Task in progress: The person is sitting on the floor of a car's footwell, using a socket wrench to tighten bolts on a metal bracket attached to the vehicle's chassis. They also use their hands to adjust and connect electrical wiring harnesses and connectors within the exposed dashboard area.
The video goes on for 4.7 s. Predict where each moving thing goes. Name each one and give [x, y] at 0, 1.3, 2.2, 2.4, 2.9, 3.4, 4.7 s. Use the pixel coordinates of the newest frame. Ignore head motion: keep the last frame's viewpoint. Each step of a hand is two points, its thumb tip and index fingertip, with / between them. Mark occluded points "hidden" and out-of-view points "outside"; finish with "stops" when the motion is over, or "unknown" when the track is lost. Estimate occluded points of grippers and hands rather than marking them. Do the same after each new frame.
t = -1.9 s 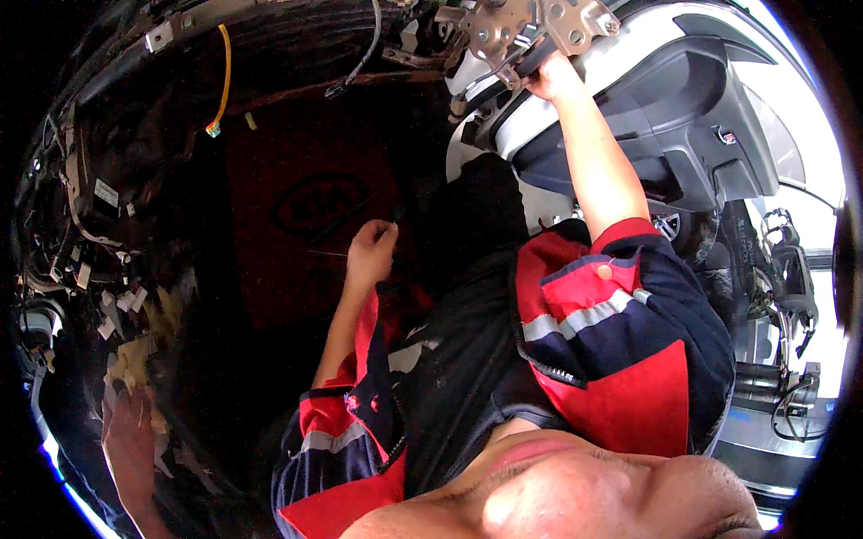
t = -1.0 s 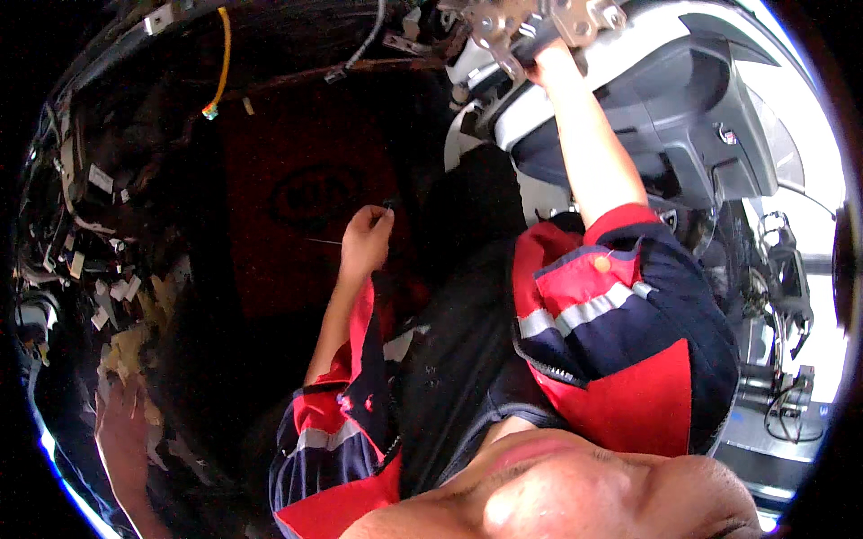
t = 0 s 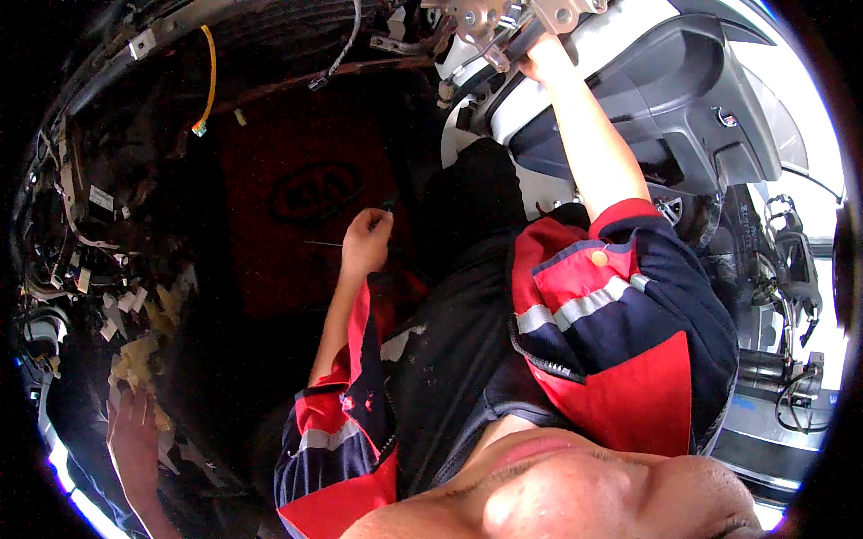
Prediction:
left hand: [389, 215]/[386, 222] [391, 215]/[390, 221] [395, 211]/[393, 216] [397, 210]/[395, 213] [404, 215]/[400, 215] [404, 211]/[403, 209] [398, 213]/[395, 212]
right hand: [510, 26]/[501, 20] [509, 40]/[501, 30] [543, 27]/[543, 21] [540, 33]/[541, 27] [554, 44]/[552, 31] [545, 31]/[543, 21] [552, 73]/[544, 71]

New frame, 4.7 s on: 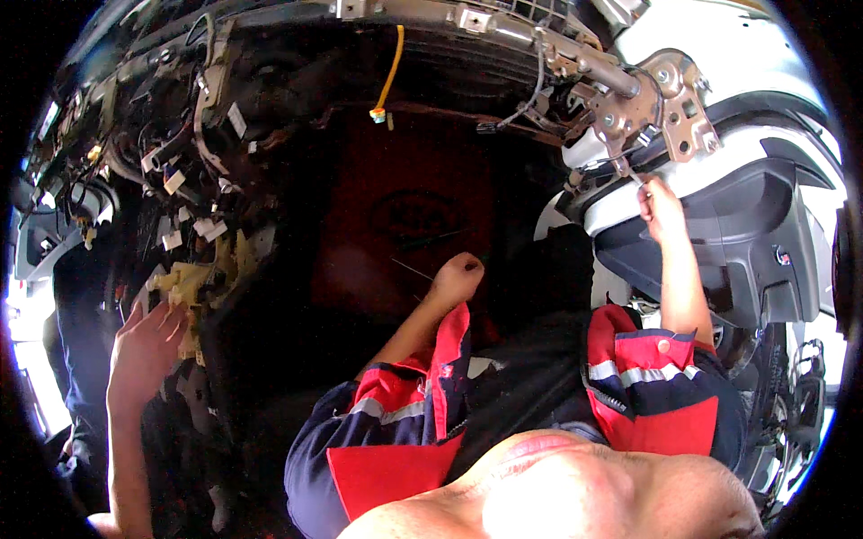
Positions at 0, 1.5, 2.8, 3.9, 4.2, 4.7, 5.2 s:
teal-handled socket wrench: [480, 261] hidden hidden [469, 277] [464, 275] [486, 234] [588, 96]
long metal bolt: [639, 182] [660, 303] hidden hidden hidden hidden hidden
left hand: [482, 266]/[478, 265] [488, 259]/[484, 259] [469, 266]/[461, 267] [477, 275]/[469, 277] [472, 276]/[467, 276] [476, 262]/[480, 244] [567, 159]/[580, 123]
right hand: [646, 183]/[641, 180] [664, 294]/[666, 300] [592, 297]/[569, 271] [595, 21]/[599, 20] outside/[569, 27] outside/[564, 22] outside

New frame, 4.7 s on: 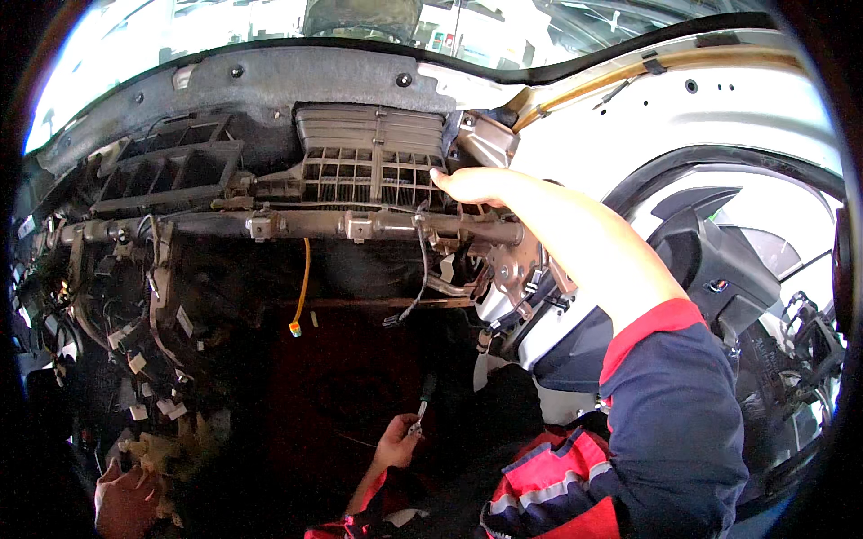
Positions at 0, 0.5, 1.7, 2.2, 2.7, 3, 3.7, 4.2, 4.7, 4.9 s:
teal-handled socket wrench: [423, 402] [463, 275] [465, 139] [467, 146] [464, 144] [465, 130] [464, 140] [459, 172] [463, 174] [467, 158]
left hand: [420, 428]/[420, 412] [455, 339]/[460, 303] [464, 163]/[452, 164] [470, 152]/[446, 158] [465, 154]/[442, 164] [486, 163]/[472, 166] [472, 157]/[448, 166] [479, 146]/[462, 150] [496, 134]/[481, 128] [504, 127]/[490, 124]
right hand: [428, 173]/[449, 186] [463, 149]/[456, 143] [477, 120]/[484, 127] [484, 125]/[485, 128] [486, 119]/[489, 122] [495, 111]/[500, 112] stops

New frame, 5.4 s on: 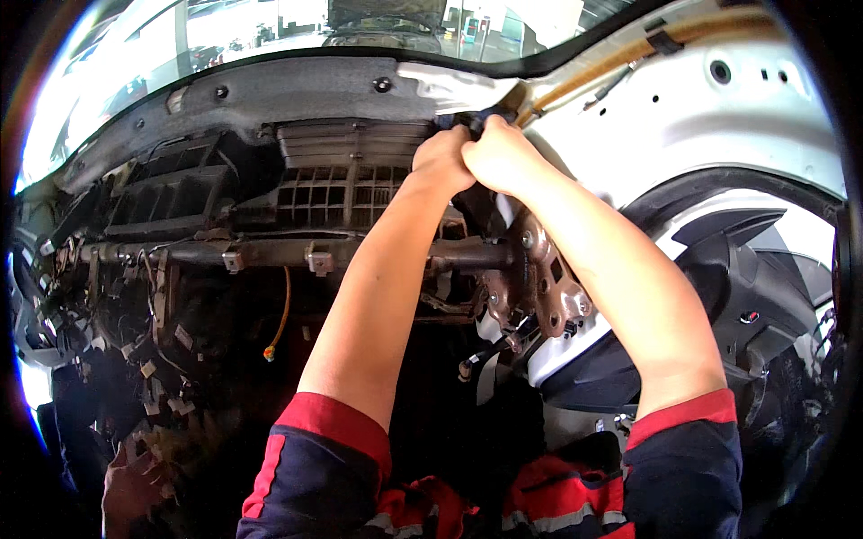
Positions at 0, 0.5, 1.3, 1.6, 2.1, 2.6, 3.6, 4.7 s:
teal-handled socket wrench: [461, 124] [432, 155] [424, 187] [432, 185] [446, 181] [448, 168] [418, 109] [383, 434]
left hand: [476, 157]/[462, 147] [435, 148]/[423, 156] [424, 140]/[417, 144] [449, 128]/[444, 133] [470, 143]/[465, 137] [448, 194]/[444, 177] [433, 134]/[425, 131] [382, 452]/[386, 445]
right hand: [474, 140]/[491, 138] [447, 200]/[444, 190] [399, 126]/[411, 129] [423, 114]/[436, 123] [462, 122]/[463, 125] [440, 126]/[449, 126] [467, 69]/[480, 83] [462, 186]/[479, 192]

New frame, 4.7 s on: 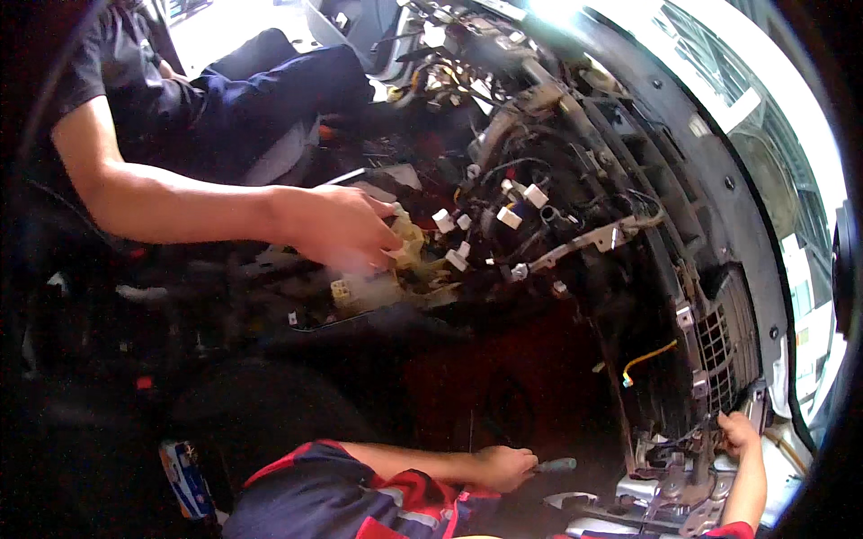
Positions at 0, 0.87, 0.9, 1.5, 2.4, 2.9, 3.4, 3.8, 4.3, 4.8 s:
right hand: [721, 412]/[717, 424] [722, 410]/[710, 426] [721, 409]/[710, 425] [725, 410]/[711, 428] [732, 397]/[710, 413] [733, 398]/[710, 410] [733, 397]/[710, 410] [735, 400]/[712, 415] [739, 397]/[712, 415] [742, 389]/[712, 404]

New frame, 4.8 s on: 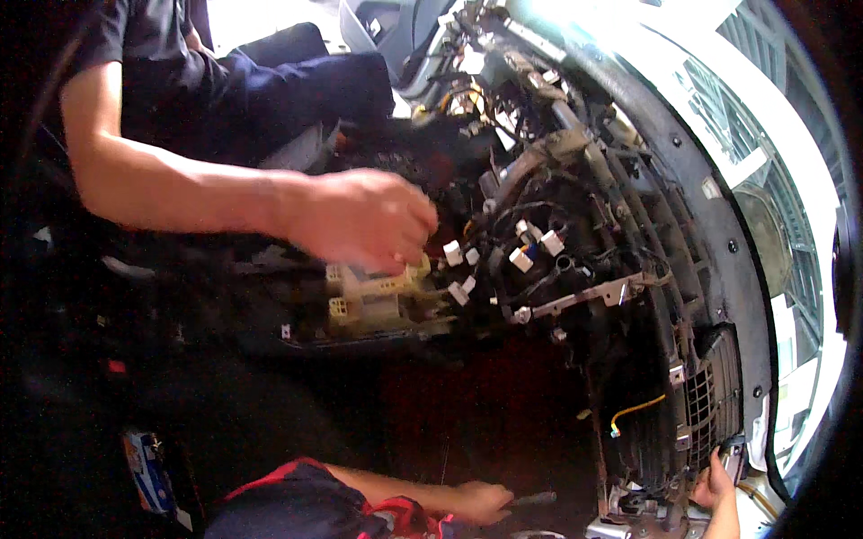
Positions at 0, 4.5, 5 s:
right hand: [719, 445]/[687, 458] [717, 446]/[713, 472] [721, 443]/[685, 458]

